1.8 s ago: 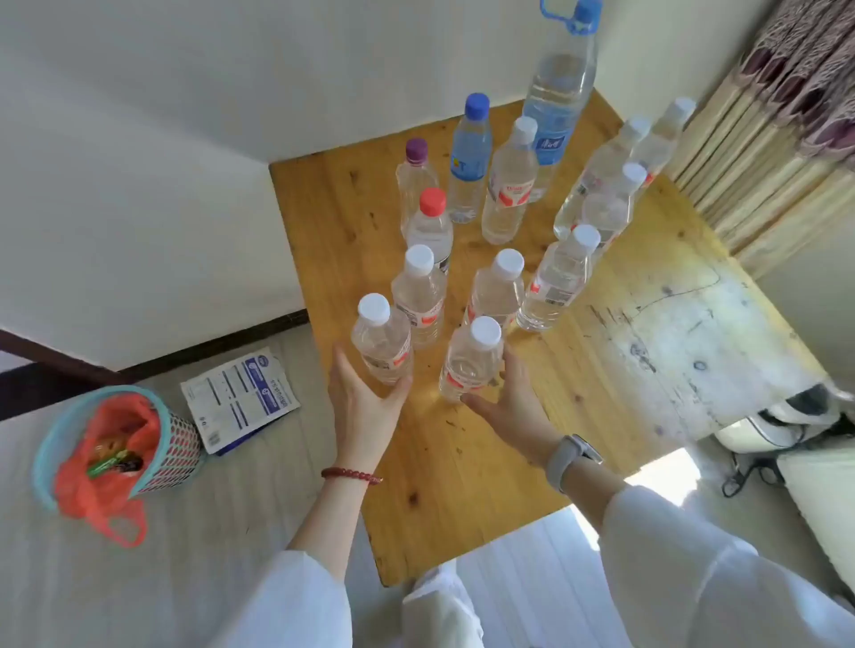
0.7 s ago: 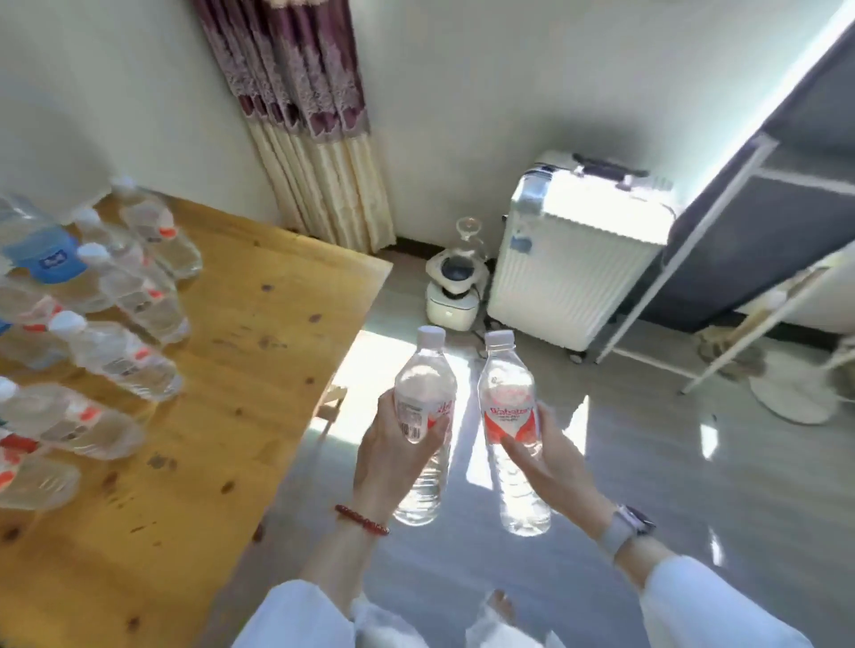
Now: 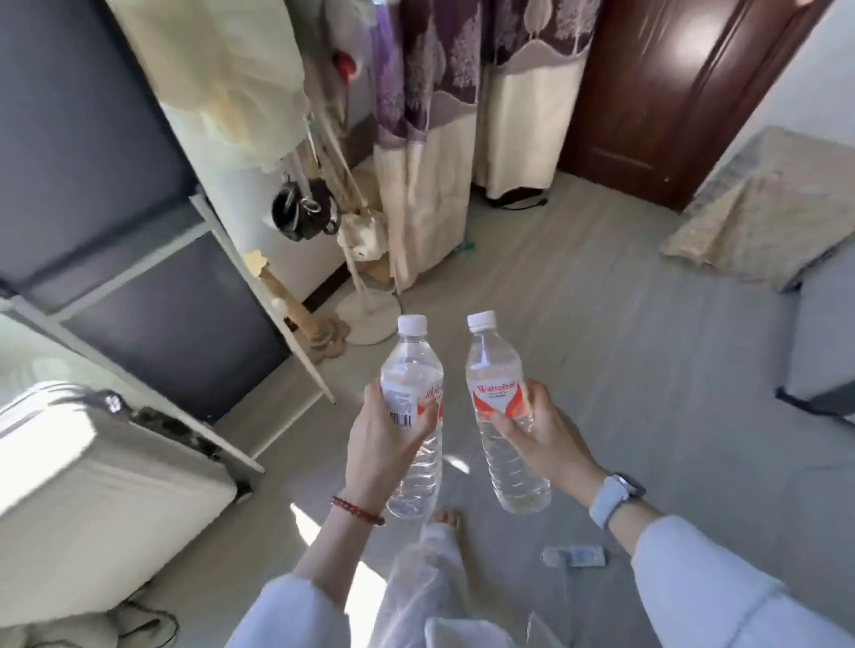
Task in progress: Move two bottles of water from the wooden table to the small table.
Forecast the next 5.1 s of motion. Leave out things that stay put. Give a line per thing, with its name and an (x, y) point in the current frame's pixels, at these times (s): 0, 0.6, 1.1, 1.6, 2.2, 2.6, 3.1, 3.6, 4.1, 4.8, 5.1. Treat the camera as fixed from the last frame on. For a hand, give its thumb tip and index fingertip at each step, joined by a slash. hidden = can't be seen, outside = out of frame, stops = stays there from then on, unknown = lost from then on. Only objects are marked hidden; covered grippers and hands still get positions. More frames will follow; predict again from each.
white-capped clear water bottle: (413, 414) (633, 208) (751, 119) (819, 66) (829, 92) (814, 110) (818, 99) stops
white-capped clear water bottle: (504, 412) (692, 243) (808, 154) outside outside (845, 118) (851, 114) (839, 107) stops
left hand: (436, 398)/(400, 386) (648, 209)/(620, 196) (766, 118)/(748, 106) (835, 62)/(817, 56) (840, 96)/(826, 87) (817, 114)/(813, 100) (827, 97)/(824, 88) (823, 92)/(827, 84) (825, 89)/(826, 80) (788, 68)/(774, 70) (725, 62)/(709, 62)
right hand: (490, 412)/(508, 387) (683, 229)/(703, 235) (805, 136)/(821, 147) outside outside (836, 112)/outside (854, 103)/outside (850, 91)/outside (845, 86)/(853, 84) (824, 63)/(814, 69) (754, 50)/(744, 57)

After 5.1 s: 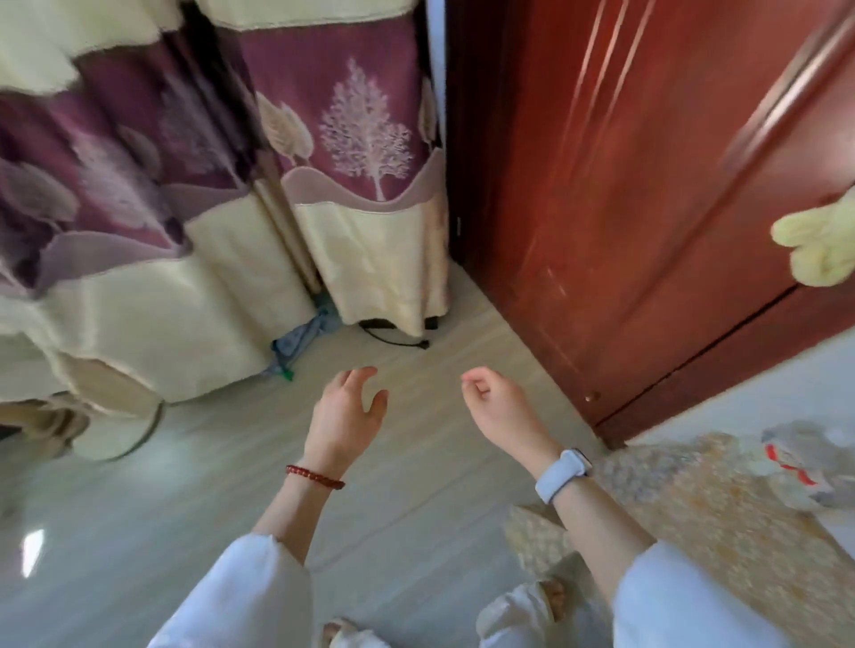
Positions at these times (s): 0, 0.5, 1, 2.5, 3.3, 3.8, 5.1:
left hand: (395, 388)/(383, 365) outside outside unknown
right hand: (476, 383)/(471, 380) outside outside unknown

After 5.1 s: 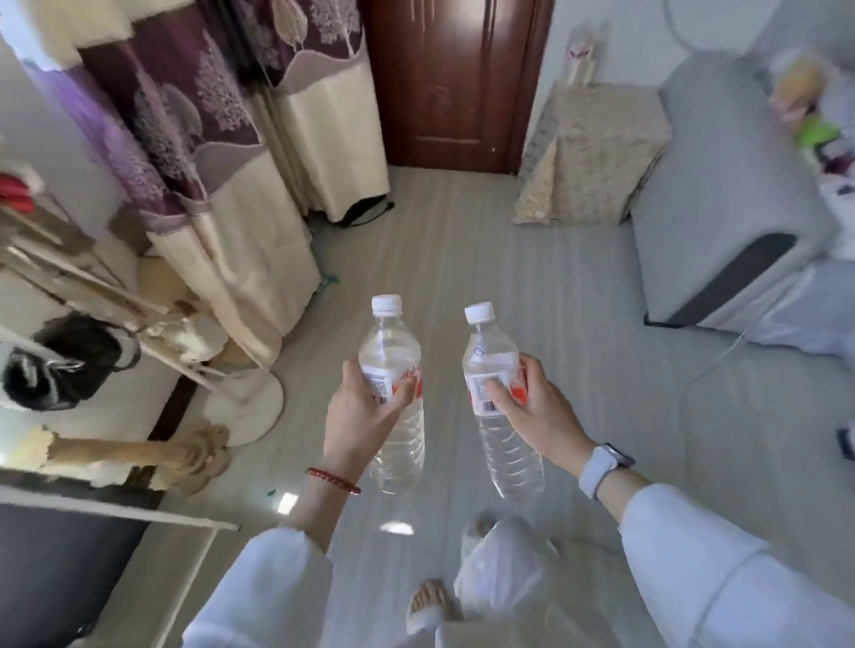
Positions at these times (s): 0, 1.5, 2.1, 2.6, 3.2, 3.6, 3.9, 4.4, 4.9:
white-capped clear water bottle: (393, 394) (636, 2) (632, 41) (633, 28) (632, 22) (631, 19) (631, 20) (635, 7) hidden
white-capped clear water bottle: (500, 401) (670, 14) (658, 39) (660, 29) (653, 22) (647, 16) (645, 17) (650, 6) hidden
left hand: (414, 375)/(375, 373) (638, 15)/(622, 15) (632, 61)/(617, 52) (629, 47)/(623, 38) (620, 44)/(624, 32) (619, 38)/(623, 25) (619, 39)/(621, 25) (611, 34)/(598, 31) (524, 50)/(510, 51)
right hand: (483, 379)/(502, 362) (662, 18)/(672, 22) (643, 55)/(658, 50) (650, 44)/(657, 39) (646, 31)/(652, 34) (639, 23)/(645, 27) (638, 25)/(643, 26) (638, 21)/(633, 27) (540, 37)/(531, 44)

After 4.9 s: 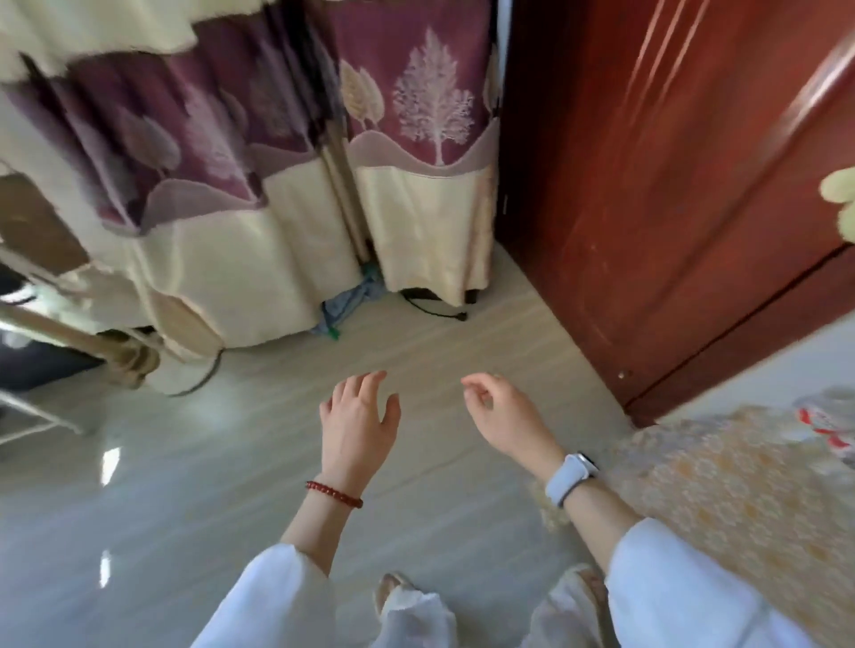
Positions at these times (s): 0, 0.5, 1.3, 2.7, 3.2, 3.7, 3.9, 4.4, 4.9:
left hand: (403, 393)/(393, 370) outside outside unknown
right hand: (478, 392)/(472, 383) outside outside outside outside outside outside outside outside

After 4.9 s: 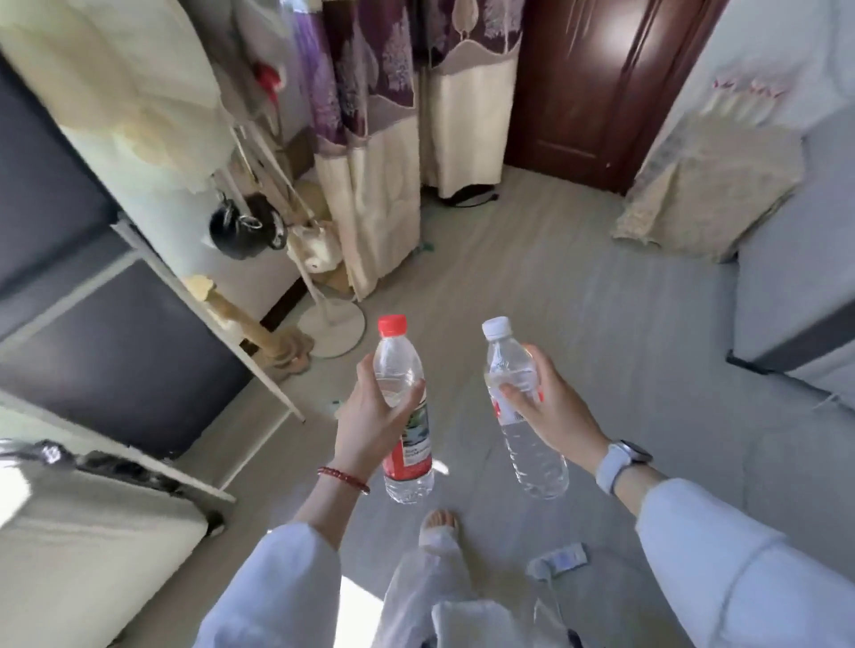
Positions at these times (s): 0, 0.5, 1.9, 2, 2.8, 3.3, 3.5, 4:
red-capped water bottle: (402, 409) (575, 232) (736, 74) (736, 79) (727, 97) (727, 89) stops
white-capped clear water bottle: (522, 408) (663, 270) (773, 86) (769, 88) (748, 100) (748, 96) (746, 94) (750, 89)
left hand: (421, 377)/(386, 359) (607, 205)/(581, 197) (754, 64)/(739, 55) (752, 74)/(743, 61) (738, 92)/(730, 82) (737, 84)/(733, 76) stops
right hand: (500, 381)/(519, 342) (667, 224)/(691, 216) (775, 68)/(791, 65) (770, 74)/(784, 67) (750, 87)/(761, 81) (751, 80)/(755, 78) (749, 78)/(755, 76) (753, 74)/(766, 70)

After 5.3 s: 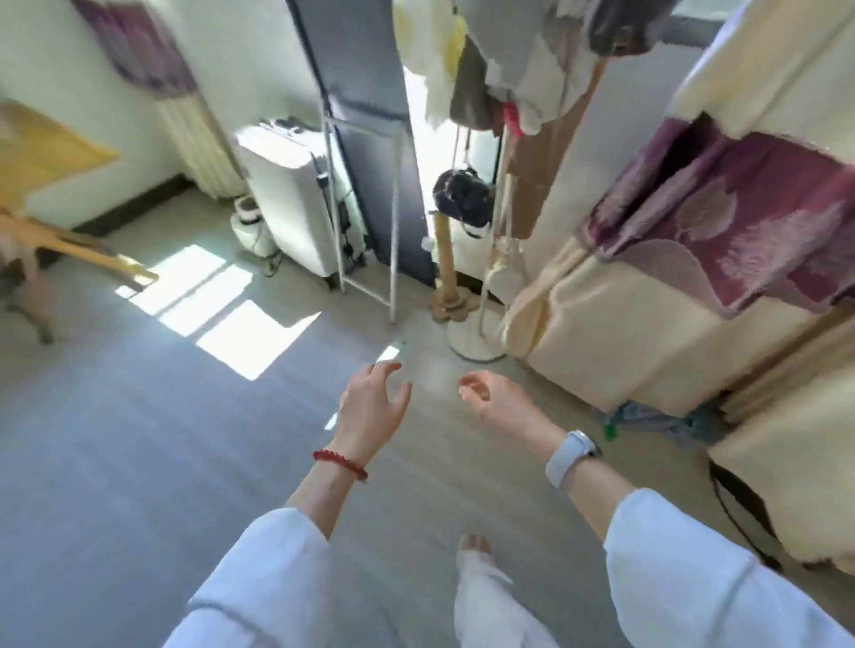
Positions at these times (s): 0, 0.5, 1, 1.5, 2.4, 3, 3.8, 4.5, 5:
white-capped clear water bottle: hidden outside outside outside outside outside outside (167, 190) (313, 289)
white-capped clear water bottle: hidden outside outside outside outside outside (23, 130) (145, 222) (238, 318)
left hand: (400, 378)/(390, 361) (121, 233)/(114, 232) outside outside outside outside outside (140, 178)/(181, 163) (290, 278)/(335, 266)
right hand: (453, 388)/(452, 381) (180, 239)/(180, 242) outside outside outside outside outside/(14, 115) (139, 205)/(152, 221) (239, 299)/(246, 331)

